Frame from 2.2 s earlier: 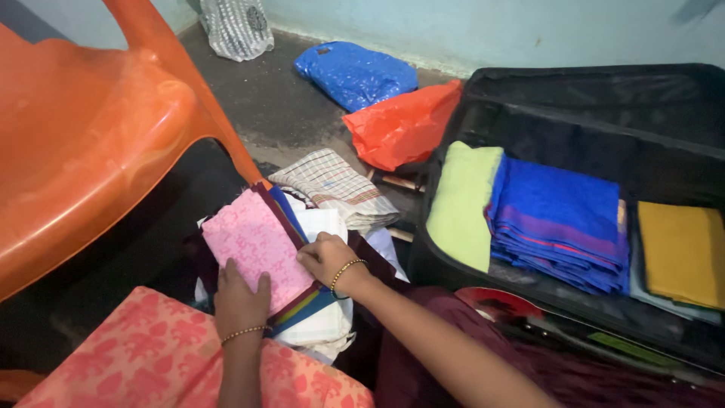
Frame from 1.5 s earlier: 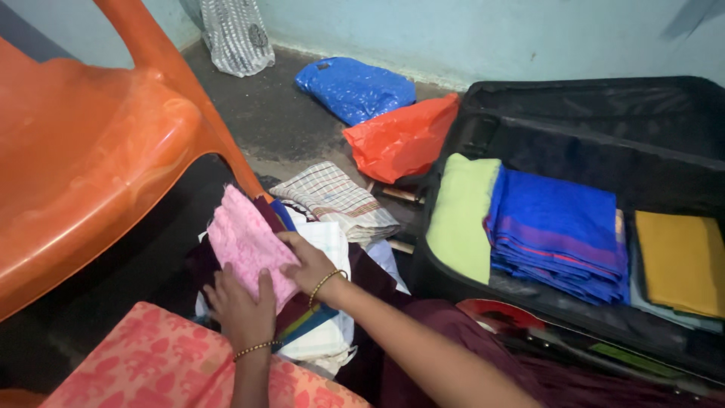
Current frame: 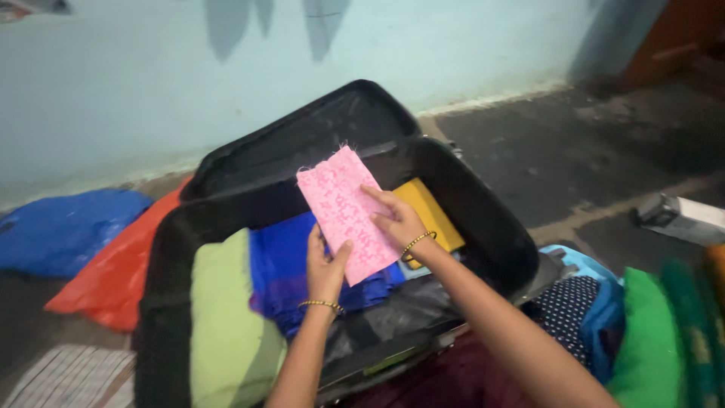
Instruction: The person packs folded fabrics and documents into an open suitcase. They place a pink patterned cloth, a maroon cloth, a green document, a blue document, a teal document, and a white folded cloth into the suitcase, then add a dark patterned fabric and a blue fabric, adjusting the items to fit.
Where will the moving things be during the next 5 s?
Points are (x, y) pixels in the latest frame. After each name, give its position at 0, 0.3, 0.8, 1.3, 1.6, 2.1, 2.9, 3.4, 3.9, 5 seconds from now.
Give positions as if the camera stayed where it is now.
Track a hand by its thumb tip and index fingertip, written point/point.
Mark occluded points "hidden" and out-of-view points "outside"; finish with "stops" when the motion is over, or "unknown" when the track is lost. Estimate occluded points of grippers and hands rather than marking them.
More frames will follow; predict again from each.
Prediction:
pink patterned cloth: (347, 213) (390, 192) (392, 221) (388, 216) (386, 223) (390, 225) (398, 214) (399, 215) (411, 215) (411, 215)
left hand: (350, 244)/(326, 220) (405, 220)/(383, 199) (413, 240)/(399, 217) (413, 253)/(400, 224) (411, 270)/(393, 239) (415, 267)/(401, 236) (424, 275)/(403, 237) (421, 270)/(406, 231) (405, 264)/(388, 230) (388, 295)/(380, 258)
right hand: (372, 219)/(363, 188) (422, 194)/(414, 168) (428, 217)/(414, 195) (430, 222)/(414, 196) (423, 219)/(417, 203) (429, 224)/(416, 202) (436, 216)/(425, 194) (406, 231)/(416, 205) (389, 231)/(396, 204) (397, 298)/(395, 261)

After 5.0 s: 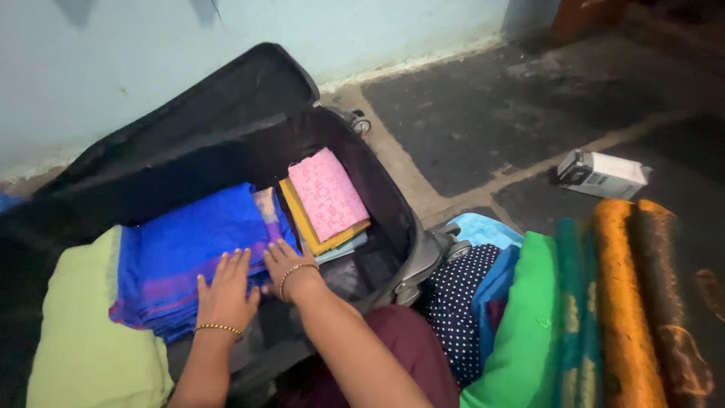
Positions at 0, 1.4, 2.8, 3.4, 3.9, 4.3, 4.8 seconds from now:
pink patterned cloth: (327, 194) (326, 167) (320, 179) (315, 174) (310, 160) (319, 198) (328, 197)
mustard yellow folded cloth: (306, 224) (306, 224) (309, 221) (285, 200) (310, 210) (311, 234) (313, 236)
left hand: (257, 289)/(246, 251) (309, 178)/(307, 184) (298, 213)/(295, 212) (298, 224)/(302, 197) (286, 215)/(284, 210) (292, 210)/(290, 201) (313, 211)/(294, 194)
right hand: (268, 290)/(269, 251) (314, 227)/(303, 183) (308, 203)/(304, 177) (296, 229)/(289, 177) (304, 176)/(291, 154) (302, 193)/(306, 178) (328, 202)/(329, 183)

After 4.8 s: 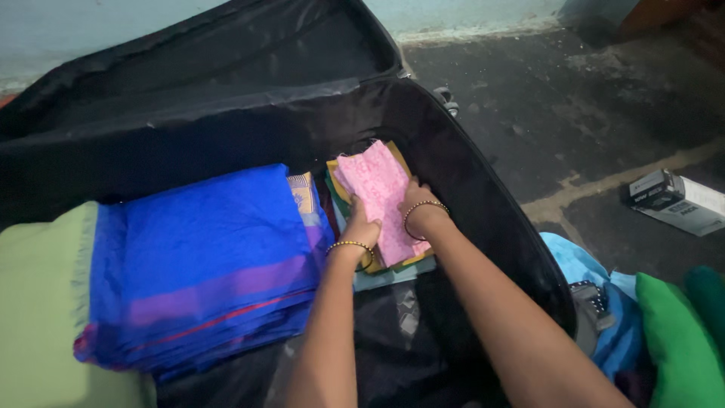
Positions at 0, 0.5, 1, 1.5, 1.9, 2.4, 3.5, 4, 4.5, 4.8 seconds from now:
pink patterned cloth: (379, 198) (374, 199) (381, 199) (378, 205) (380, 202) (371, 194) (372, 193) (383, 191) (394, 211) (394, 211)
mustard yellow folded cloth: (372, 252) (397, 171) (355, 218) (352, 218) (353, 218) (389, 152) (388, 249) stops
left hand: (379, 221)/(353, 195) (364, 232)/(331, 228) (376, 225)/(350, 224) (377, 241)/(346, 227) (381, 246)/(359, 231) (370, 222)/(335, 197) (386, 239)/(381, 183) (397, 261)/(386, 187) (365, 274)/(346, 209) (333, 316)/(312, 236)
right hand: (404, 214)/(406, 189) (388, 213)/(422, 192) (386, 213)/(425, 190) (384, 219)/(428, 188) (386, 215)/(433, 189) (377, 212)/(403, 165) (395, 275)/(379, 202) (399, 282)/(389, 194) (382, 274)/(389, 213) (325, 303)/(321, 231)

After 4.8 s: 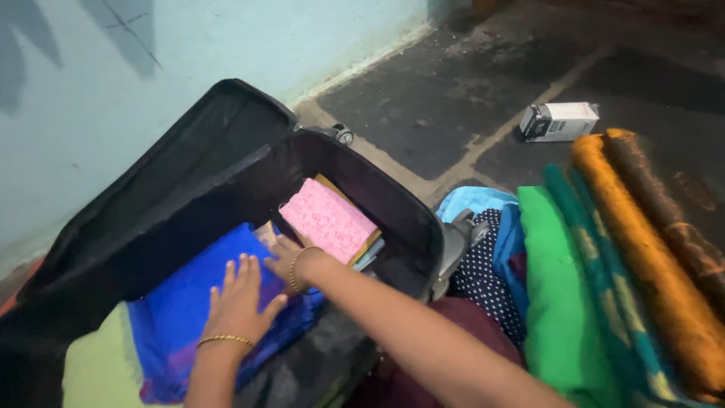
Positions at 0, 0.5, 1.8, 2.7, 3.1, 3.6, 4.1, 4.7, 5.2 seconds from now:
maroon folded cloth: hidden hidden outside outside outside outside (295, 222) (322, 227) (310, 213)
left hand: (283, 300)/(249, 256) outside outside outside outside outside (298, 241)/(252, 217) (320, 265)/(300, 237) (326, 252)/(299, 226)
right hand: (284, 299)/(265, 254) outside outside outside outside outside/(115, 361) (298, 196)/(277, 160) (337, 217)/(317, 203) (320, 221)/(313, 197)

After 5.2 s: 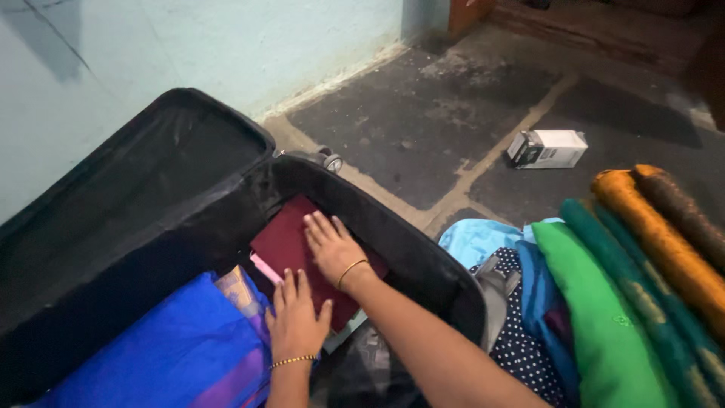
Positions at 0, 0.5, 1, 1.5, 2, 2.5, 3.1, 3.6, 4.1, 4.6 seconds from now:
left hand: (330, 304)/(296, 271) (346, 329)/(310, 277) (328, 316)/(301, 276) (340, 315)/(306, 278) (334, 321)/(304, 282) (320, 336)/(283, 289) outside unknown
right hand: (319, 262)/(309, 233) (319, 290)/(306, 248) (337, 317)/(298, 260) (349, 310)/(300, 262) (348, 311)/(299, 257) (326, 318)/(284, 268) outside unknown

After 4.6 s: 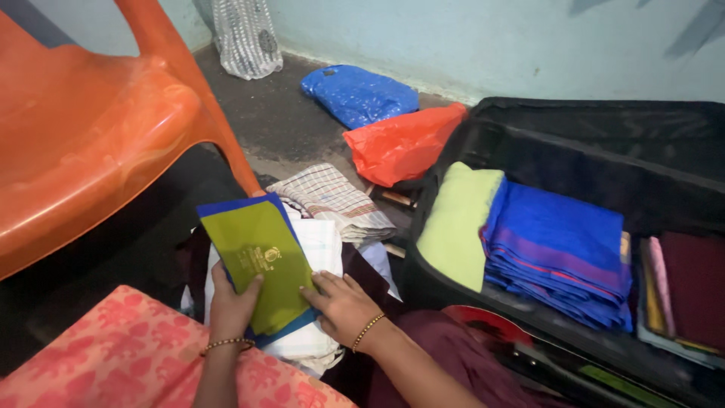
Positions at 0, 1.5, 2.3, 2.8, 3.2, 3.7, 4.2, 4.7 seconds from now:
olive green cloth with gold print: (261, 264) (287, 236) (691, 209) outside outside outside outside outside
small blue folded cloth: (255, 204) (235, 244) hidden hidden hidden hidden hidden hidden
left hand: (259, 276)/(229, 256) (287, 262)/(269, 236) (643, 232)/(634, 205) outside (721, 294)/(721, 265) (692, 307)/(687, 303) (683, 305)/(673, 288) (680, 307)/(676, 278)
right hand: (322, 323)/(304, 288) (335, 274)/(341, 235) (715, 235)/outside outside outside outside outside outside

